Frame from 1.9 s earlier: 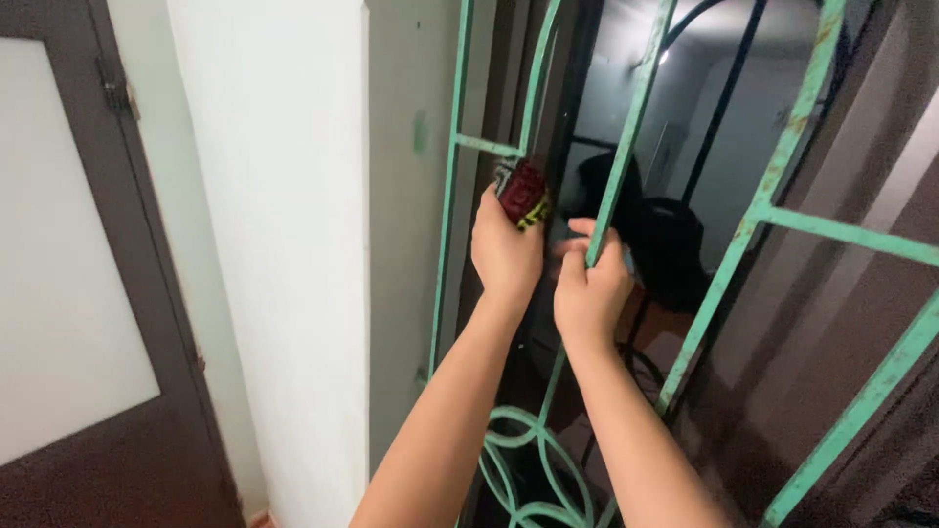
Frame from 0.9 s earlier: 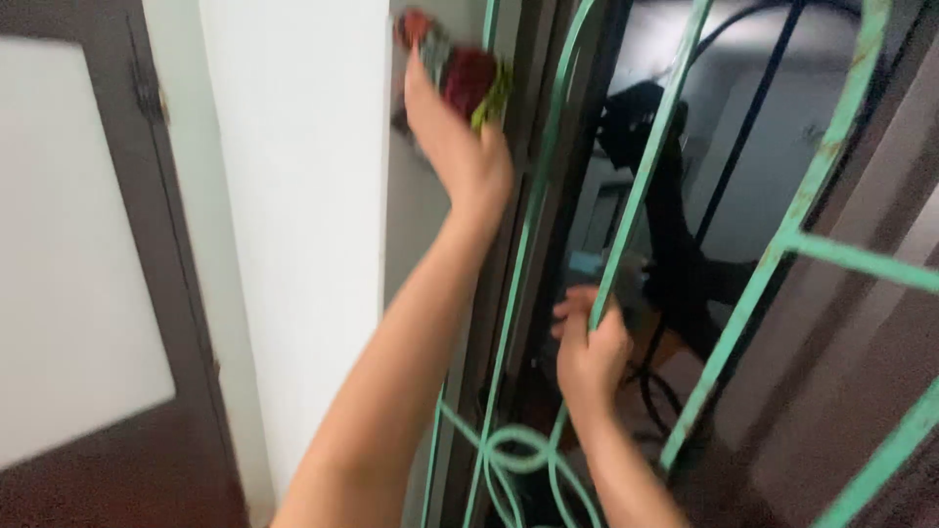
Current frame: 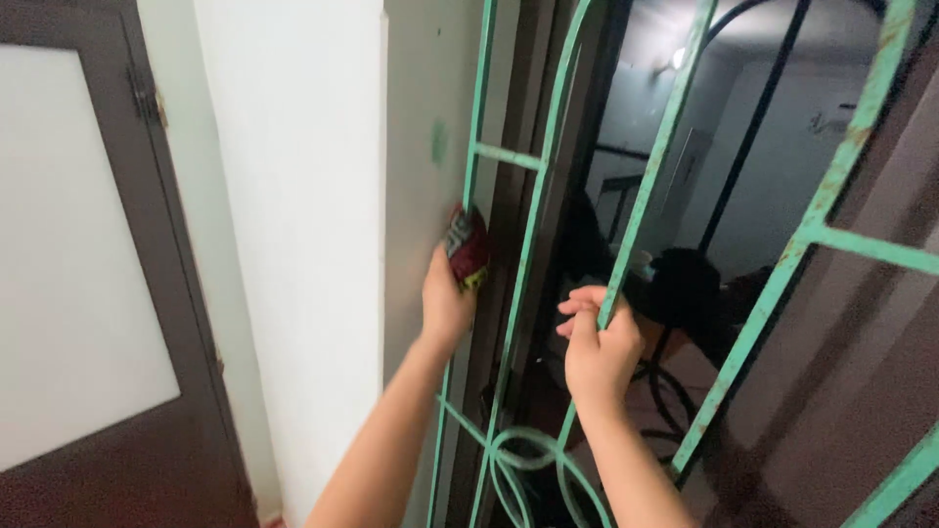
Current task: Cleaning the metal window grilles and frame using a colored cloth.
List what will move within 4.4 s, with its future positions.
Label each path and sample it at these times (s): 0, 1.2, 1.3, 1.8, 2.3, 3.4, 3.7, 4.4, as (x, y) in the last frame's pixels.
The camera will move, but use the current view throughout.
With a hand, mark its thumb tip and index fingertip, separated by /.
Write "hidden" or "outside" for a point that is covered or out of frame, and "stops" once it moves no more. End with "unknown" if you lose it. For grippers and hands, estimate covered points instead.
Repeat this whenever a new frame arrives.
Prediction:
multicolored patterned cloth: (467, 248) (493, 250) (496, 254) (559, 92) (540, 176) (621, 144) (524, 91) (726, 130)
left hand: (464, 273)/(453, 234) (498, 261)/(466, 216) (502, 267)/(475, 224) (566, 104)/(523, 45) (549, 190)/(515, 139) (623, 152)/(587, 117) (562, 84)/(503, 81) (756, 174)/(740, 114)
right hand: (585, 311)/(576, 300) (579, 292)/(555, 266) (619, 271)/(569, 247) (631, 231)/(572, 225) (636, 243)/(581, 251) (734, 224)/(735, 189) (718, 227)/(722, 213) (720, 251)/(728, 249)

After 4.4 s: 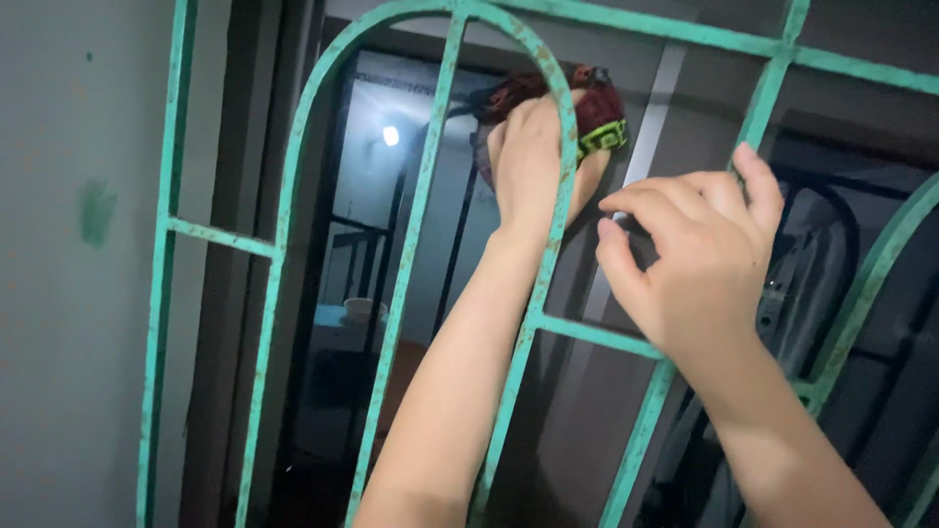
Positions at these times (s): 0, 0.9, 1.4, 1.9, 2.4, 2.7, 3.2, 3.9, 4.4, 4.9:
multicolored patterned cloth: (565, 114) (518, 101) (510, 264) (402, 83) (597, 110) (607, 112) (555, 243) (571, 319) (623, 103) (438, 204)
left hand: (594, 157)/(576, 97) (579, 135)/(550, 59) (522, 284)/(516, 233) (477, 65)/(412, 28) (618, 140)/(613, 80) (626, 143)/(616, 86) (602, 297)/(590, 234) (564, 308)/(571, 275) (427, 315)/(457, 278) (328, 281)/(360, 266)
right hand: (606, 225)/(614, 222) (605, 266)/(605, 266) (609, 264)/(611, 265) (625, 273)/(642, 227) (627, 281)/(638, 246) (631, 285)/(638, 263) (652, 331)/(672, 277) (587, 336)/(605, 277) (616, 146)/(639, 80) (447, 277)/(422, 217)

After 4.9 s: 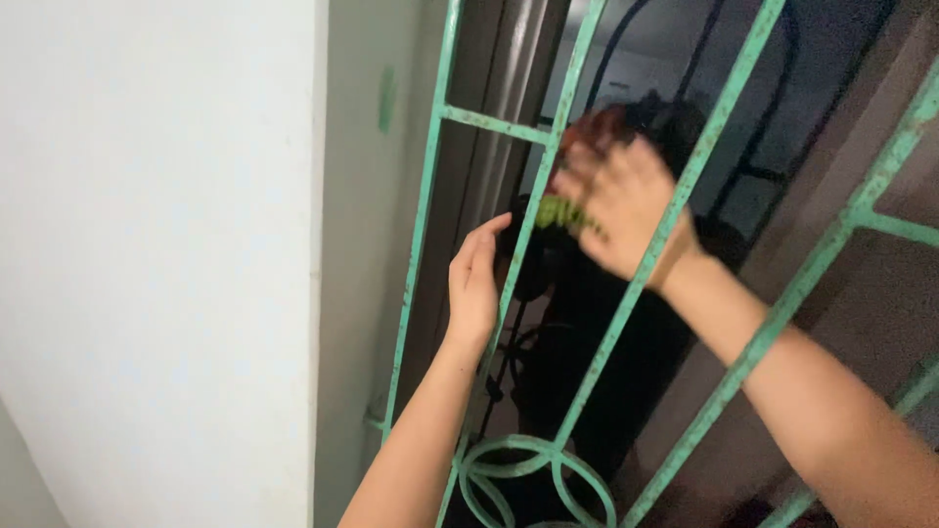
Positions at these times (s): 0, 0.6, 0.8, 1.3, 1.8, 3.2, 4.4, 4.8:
multicolored patterned cloth: (584, 164) (673, 1) outside (532, 49) (539, 131) (548, 34) (503, 215) (564, 253)
left hand: (486, 233)/(508, 218) (500, 253)/(497, 293) (497, 247)/(493, 290) (483, 249)/(477, 290) (481, 266)/(477, 303) (472, 262)/(468, 304) (495, 272)/(491, 311) (496, 275)/(490, 314)
right hand: (583, 233)/(567, 176) (664, 56)/(669, 7) (640, 34)/outside (537, 92)/(532, 36) (564, 172)/(531, 132) (570, 74)/(590, 15) (504, 248)/(505, 207) (476, 429)/(459, 413)

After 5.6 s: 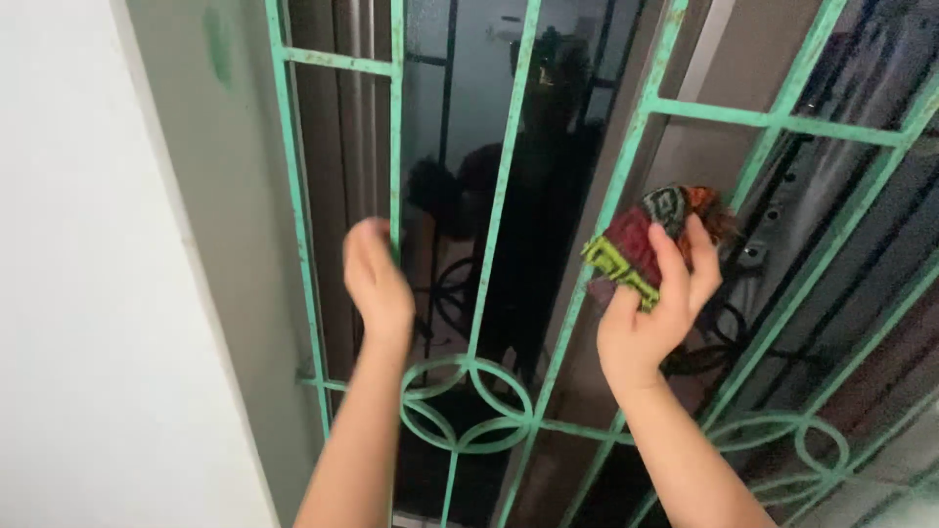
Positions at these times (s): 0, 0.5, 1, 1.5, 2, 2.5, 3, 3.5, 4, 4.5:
multicolored patterned cloth: (648, 242) (519, 104) (484, 226) (491, 304) (506, 223) (483, 322) (550, 463) (533, 300) (444, 411) (453, 356)
left hand: (374, 233)/(394, 241) (455, 363)/(446, 335) (456, 372)/(452, 341) (458, 375)/(461, 348) (459, 421)/(461, 412) (487, 454)/(490, 447) (503, 451)/(503, 438) (502, 447)/(510, 436) (487, 466)/(476, 451) (450, 414)/(449, 403)
right hand: (627, 276)/(638, 233) (521, 154)/(516, 95) (491, 252)/(482, 229) (489, 344)/(471, 306) (502, 253)/(491, 218) (504, 314)/(487, 303) (562, 470)/(564, 432) (517, 336)/(531, 306) (453, 415)/(444, 395) (451, 359)/(447, 341)

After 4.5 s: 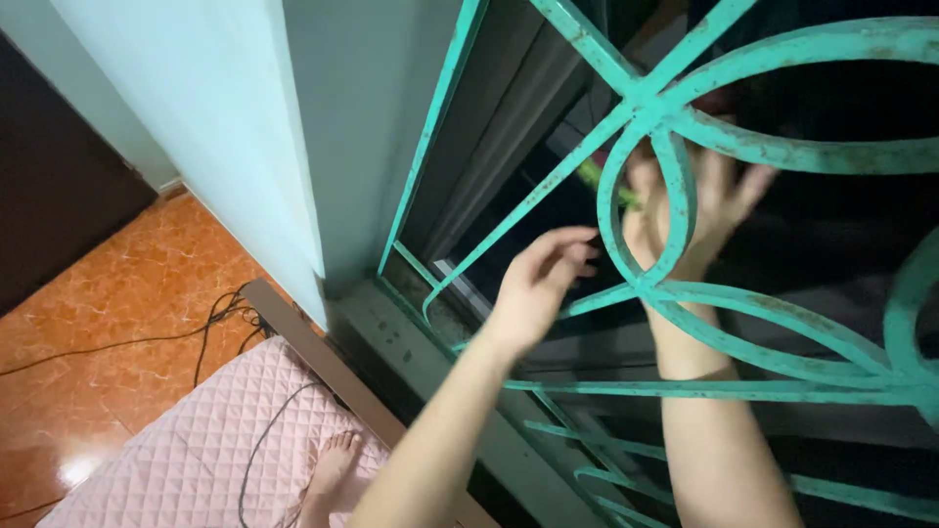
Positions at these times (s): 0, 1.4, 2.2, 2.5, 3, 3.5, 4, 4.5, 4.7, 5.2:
multicolored patterned cloth: (646, 154) (474, 243) (559, 272) (650, 244) (619, 280) (518, 288) (513, 312) (522, 265) (467, 250) (481, 238)
left hand: (567, 247)/(576, 229) (499, 253)/(470, 236) (574, 293)/(556, 294) (656, 283)/(657, 281) (577, 294)/(573, 280) (520, 331)/(504, 322) (534, 306)/(526, 303) (535, 292)/(514, 270) (489, 278)/(477, 267) (500, 270)/(490, 248)
right hand: (636, 158)/(656, 118) (658, 341)/(596, 322) (584, 344)/(578, 336) (659, 328)/(628, 299) (643, 305)/(605, 303) (549, 295)/(541, 293) (541, 339)/(536, 333) (544, 343)/(538, 340) (538, 345)/(531, 340) (538, 347)/(532, 344)

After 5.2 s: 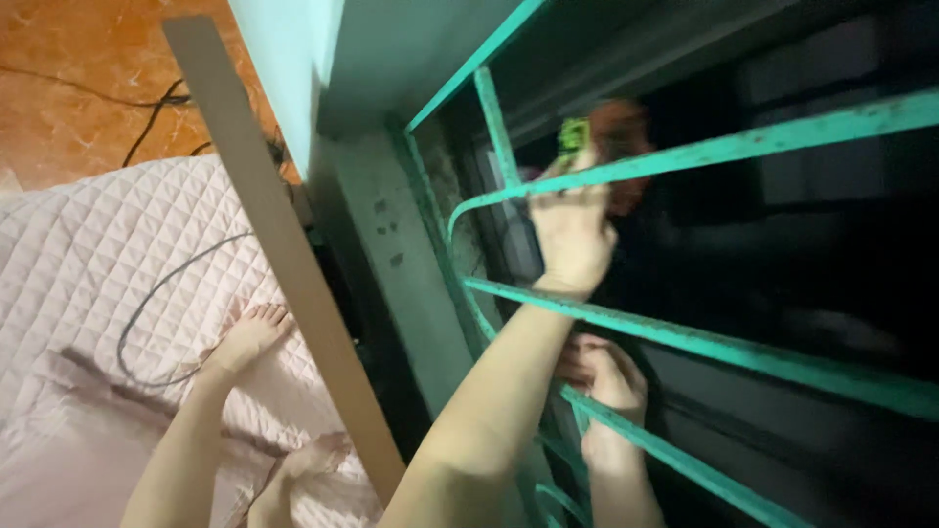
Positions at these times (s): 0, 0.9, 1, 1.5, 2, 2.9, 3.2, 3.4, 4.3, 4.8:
multicolored patterned cloth: (605, 150) (554, 325) (589, 321) outside hidden hidden hidden hidden hidden hidden
left hand: (602, 217)/(611, 175) (563, 346)/(572, 315) (582, 352)/(592, 326) outside unknown
right hand: (594, 353)/(585, 342) (607, 357)/(595, 345) (615, 360)/(603, 350) outside unknown

